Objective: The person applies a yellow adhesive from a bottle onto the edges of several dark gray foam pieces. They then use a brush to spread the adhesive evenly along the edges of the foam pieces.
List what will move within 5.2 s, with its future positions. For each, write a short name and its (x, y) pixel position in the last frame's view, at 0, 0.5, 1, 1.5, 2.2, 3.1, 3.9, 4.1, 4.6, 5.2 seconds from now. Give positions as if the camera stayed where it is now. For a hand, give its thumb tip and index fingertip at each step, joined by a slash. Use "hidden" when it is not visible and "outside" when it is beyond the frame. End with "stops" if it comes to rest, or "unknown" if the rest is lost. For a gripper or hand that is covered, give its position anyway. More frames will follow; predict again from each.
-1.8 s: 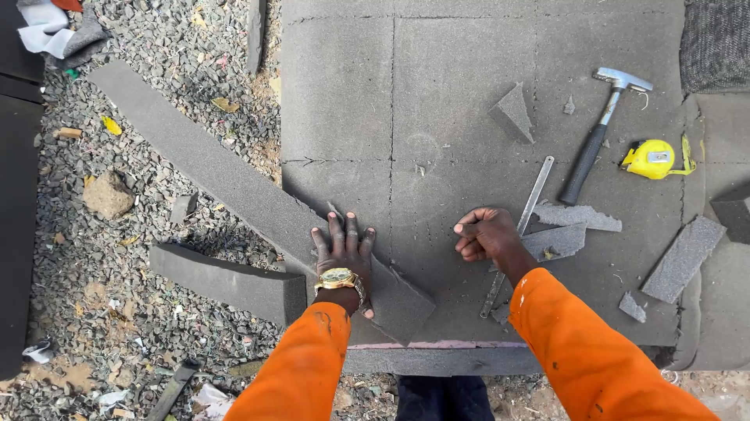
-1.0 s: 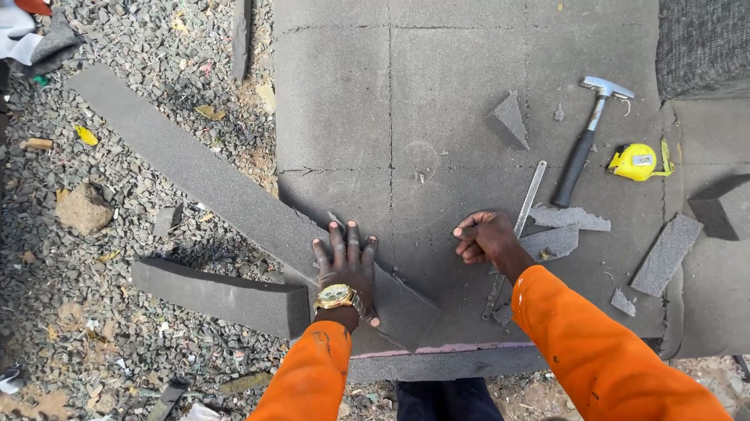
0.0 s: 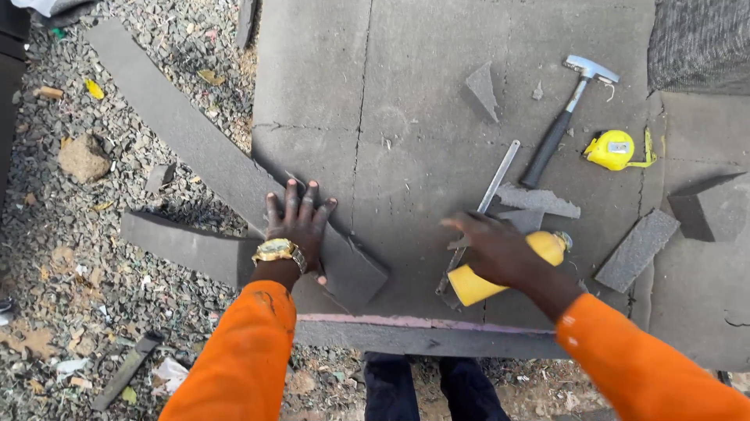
long dark gray foam strip: (232, 175) (250, 201) (264, 233) (295, 260) (316, 234) (306, 233) (268, 220) (267, 222) (268, 227) (279, 228)
yellow adhesive bottle: (506, 268) (501, 260) (622, 262) (588, 277) (623, 236) (668, 266) (588, 201) (567, 110) (601, 143) (597, 115)
left hand: (320, 287)/(329, 203) (317, 292)/(342, 235) (345, 292)/(313, 237) (413, 337)/(407, 274) (422, 288)/(441, 206) (435, 275)/(435, 196) (412, 248)/(380, 160) (406, 256)/(373, 169) (410, 258)/(374, 169) (419, 257)/(381, 174)
right hand: (471, 258)/(449, 225) (502, 288)/(495, 246) (619, 285)/(620, 261) (613, 293)/(594, 272) (622, 265)/(657, 217) (634, 317)/(720, 223) (475, 279)/(577, 183) (460, 175)/(570, 87) (501, 229)/(605, 138) (517, 189)/(615, 106)

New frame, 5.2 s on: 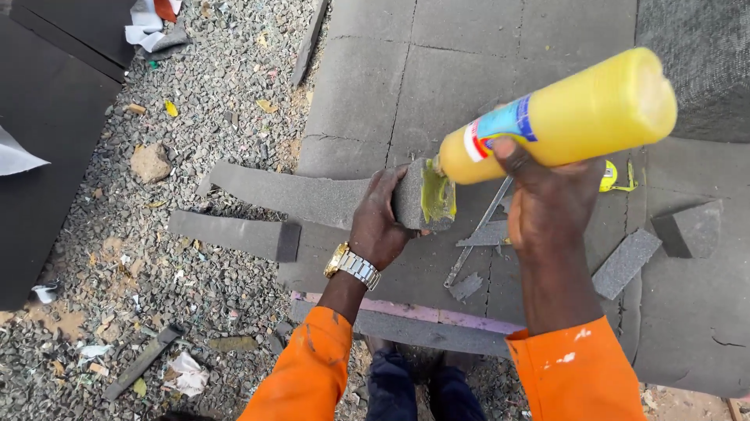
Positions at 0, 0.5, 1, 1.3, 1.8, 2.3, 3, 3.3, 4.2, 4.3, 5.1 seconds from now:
long dark gray foam strip: (330, 201) (336, 202) (344, 203) (332, 210) (241, 216) outside (358, 121) stops
shorter dark gray foam strip: (237, 234) (237, 234) (237, 234) (237, 234) (237, 234) (237, 234) (237, 234) (237, 234) (228, 239) (226, 244) (296, 282)
yellow adhesive bottle: (555, 122) (561, 167) (563, 278) (482, 251) (590, 192) (587, 237) (528, 267) (531, 281) (372, 289) (366, 287) (355, 210)
left hand: (433, 232)/(411, 165) (435, 239)/(424, 162) (431, 236)/(428, 161) (403, 251)/(380, 186) (305, 236)/(205, 197) outside (404, 225)/(437, 179) (404, 219)/(405, 163) (272, 265)/(271, 216) (278, 271)/(272, 226) (331, 313)/(305, 249)
right hand: (497, 144)/(552, 102) (519, 172)/(567, 135) (583, 267)/(554, 271) (497, 241)/(467, 249) (625, 181)/(577, 174) (618, 226)/(576, 225) (551, 252)/(515, 255) (554, 264)/(520, 268) (379, 277)/(361, 282) (370, 278)/(356, 279) (307, 261)/(333, 198)

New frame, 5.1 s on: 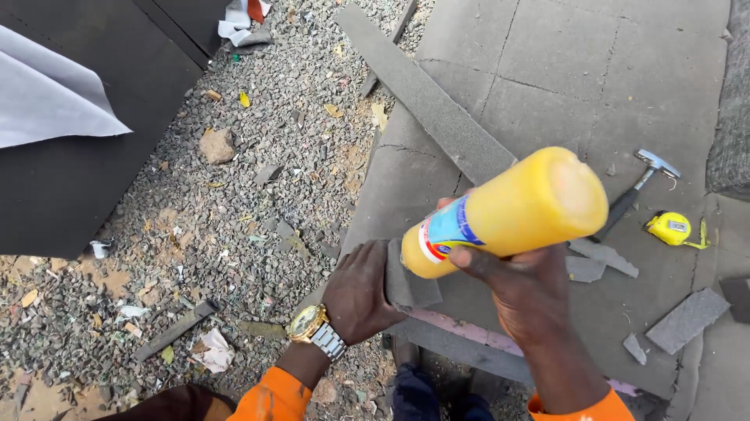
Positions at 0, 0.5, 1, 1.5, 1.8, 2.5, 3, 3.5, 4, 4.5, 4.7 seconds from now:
long dark gray foam strip: (443, 119) (443, 119) (443, 119) (443, 119) (443, 119) (443, 119) (443, 119) (443, 119) (443, 119) (465, 122) (450, 124)
shorter dark gray foam strip: (375, 275) (420, 295) (416, 272) (395, 277) (379, 269) (338, 265) (294, 261) (290, 228) (285, 242) (291, 254) (286, 261)
yellow adhesive bottle: (502, 215) (536, 227) (548, 250) (505, 228) (500, 248) (468, 255) (476, 288) (469, 269) (450, 259) stops
left hand: (414, 309)/(398, 245) (428, 320)/(407, 248) (414, 311)/(386, 238) (415, 317)/(388, 243) (407, 311)/(383, 249) (384, 307)/(357, 255) (333, 307)/(277, 245) (343, 286)/(305, 230) (330, 300)/(301, 245) (365, 309)/(325, 248) (373, 307)/(330, 251)
right hand: (451, 252)/(474, 201) (491, 253)/(536, 188) (513, 274)/(544, 214) (469, 247)/(504, 194) (462, 272)/(492, 218) (449, 269)/(464, 225) (488, 279)/(469, 285) (477, 259)/(460, 267) (503, 199)/(505, 174) (493, 146)/(478, 151) (454, 181)/(457, 171)

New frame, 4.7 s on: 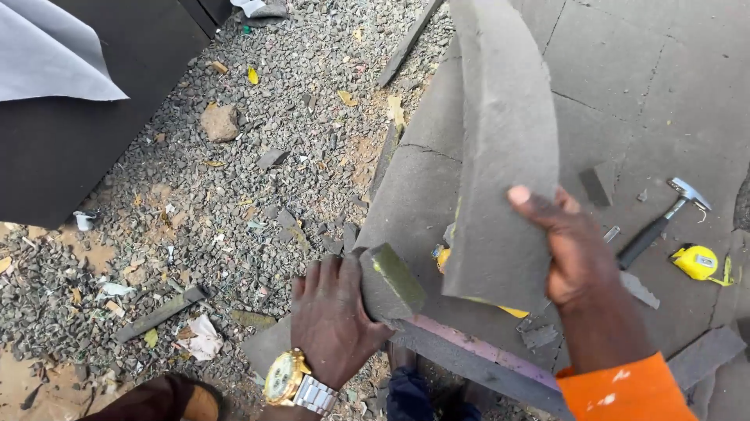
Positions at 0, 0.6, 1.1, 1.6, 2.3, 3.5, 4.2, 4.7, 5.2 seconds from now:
long dark gray foam strip: (509, 129) (472, 109) (458, 114) (496, 109) (506, 99) (599, 80) (664, 70) outside outside
shorter dark gray foam strip: (369, 292) (360, 315) (339, 313) (337, 295) (333, 305) (354, 277) (408, 294) (442, 307) (443, 320)
left hand: (402, 321)/(360, 255) (399, 331)/(349, 276) (394, 321)/(337, 285) (396, 305)/(322, 250) (400, 291)/(339, 220) (435, 268)/(383, 175) (466, 261)/(468, 221) (486, 254)/(487, 244) (503, 261)/(487, 243)
right hand: (515, 195)/(512, 182) (443, 174)/(485, 147) (410, 178)/(465, 144) (516, 79)/(561, 67) (447, 163)/(510, 145) (590, 111)/(676, 90) (589, 137)/(679, 90) (702, 127)/outside outside

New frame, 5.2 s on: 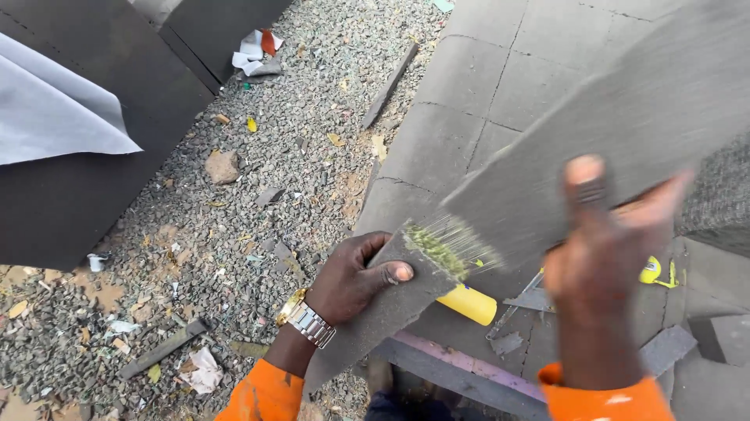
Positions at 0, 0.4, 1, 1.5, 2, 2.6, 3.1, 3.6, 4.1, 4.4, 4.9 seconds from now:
long dark gray foam strip: (609, 129) (604, 133) (463, 130) (448, 139) (475, 140) (469, 146) (510, 167) (494, 158) (474, 200) (473, 205) (468, 230)
shorter dark gray foam strip: (375, 318) (348, 305) (273, 275) (259, 270) (270, 271) (301, 293) (319, 296) (330, 283) (305, 268) (277, 257) (265, 257)
left hand: (411, 269)/(412, 258) (386, 262)/(390, 257) (320, 249)/(324, 238) (304, 241)/(307, 237) (314, 246)/(311, 245) (376, 288)/(336, 265) (381, 275)/(360, 268) (389, 270)/(366, 262) (366, 279)/(370, 251) (357, 267)/(361, 247) (348, 280)/(344, 248)
right hand: (583, 158)/(667, 117) (594, 159)/(674, 119) (460, 171)/(515, 158) (466, 171)/(511, 163) (486, 180)/(526, 165) (416, 232)/(489, 220) (472, 235)/(530, 223) (443, 233)/(514, 216) (408, 279)/(447, 267) (402, 280)/(439, 280) (407, 293)/(414, 294)

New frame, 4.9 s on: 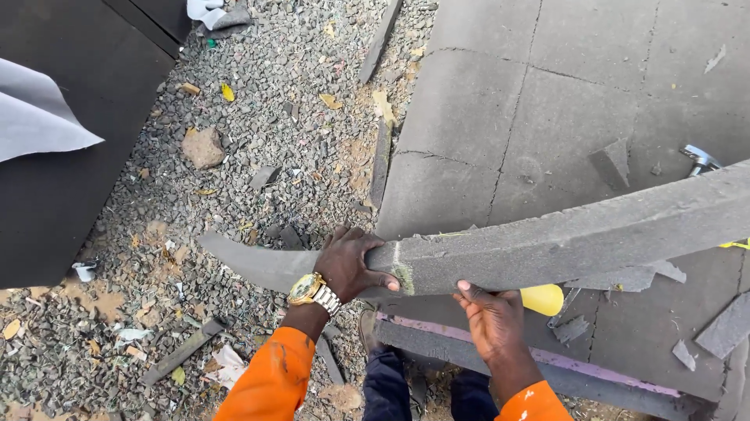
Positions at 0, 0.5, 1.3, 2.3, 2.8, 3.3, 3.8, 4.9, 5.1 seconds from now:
long dark gray foam strip: (592, 240) (574, 245) (577, 217) (583, 181) stops
shorter dark gray foam strip: (293, 269) (267, 259) (302, 247) (342, 228) (336, 226) (244, 241) (172, 207) (238, 211) (235, 165)
yellow adhesive bottle: (539, 298) (539, 298) (539, 298) (511, 282) (553, 301) (510, 222) (532, 238) (554, 257) (619, 236)
left hand: (399, 288)/(382, 243) (398, 284)/(384, 241) (424, 255)/(412, 227) (402, 221)/(369, 197) (347, 223)/(350, 239) (259, 225)/(267, 236) (291, 275)/(271, 237) (173, 263)/(197, 214) (57, 195)/(54, 142)
right hand: (463, 289)/(473, 289) (457, 291)/(460, 294) (474, 262)/(484, 257) (523, 273)/(513, 292) (577, 277)/(537, 270) (533, 202)/(507, 209) (545, 244)/(552, 203) (546, 251)/(527, 218) (616, 239)/(596, 191)

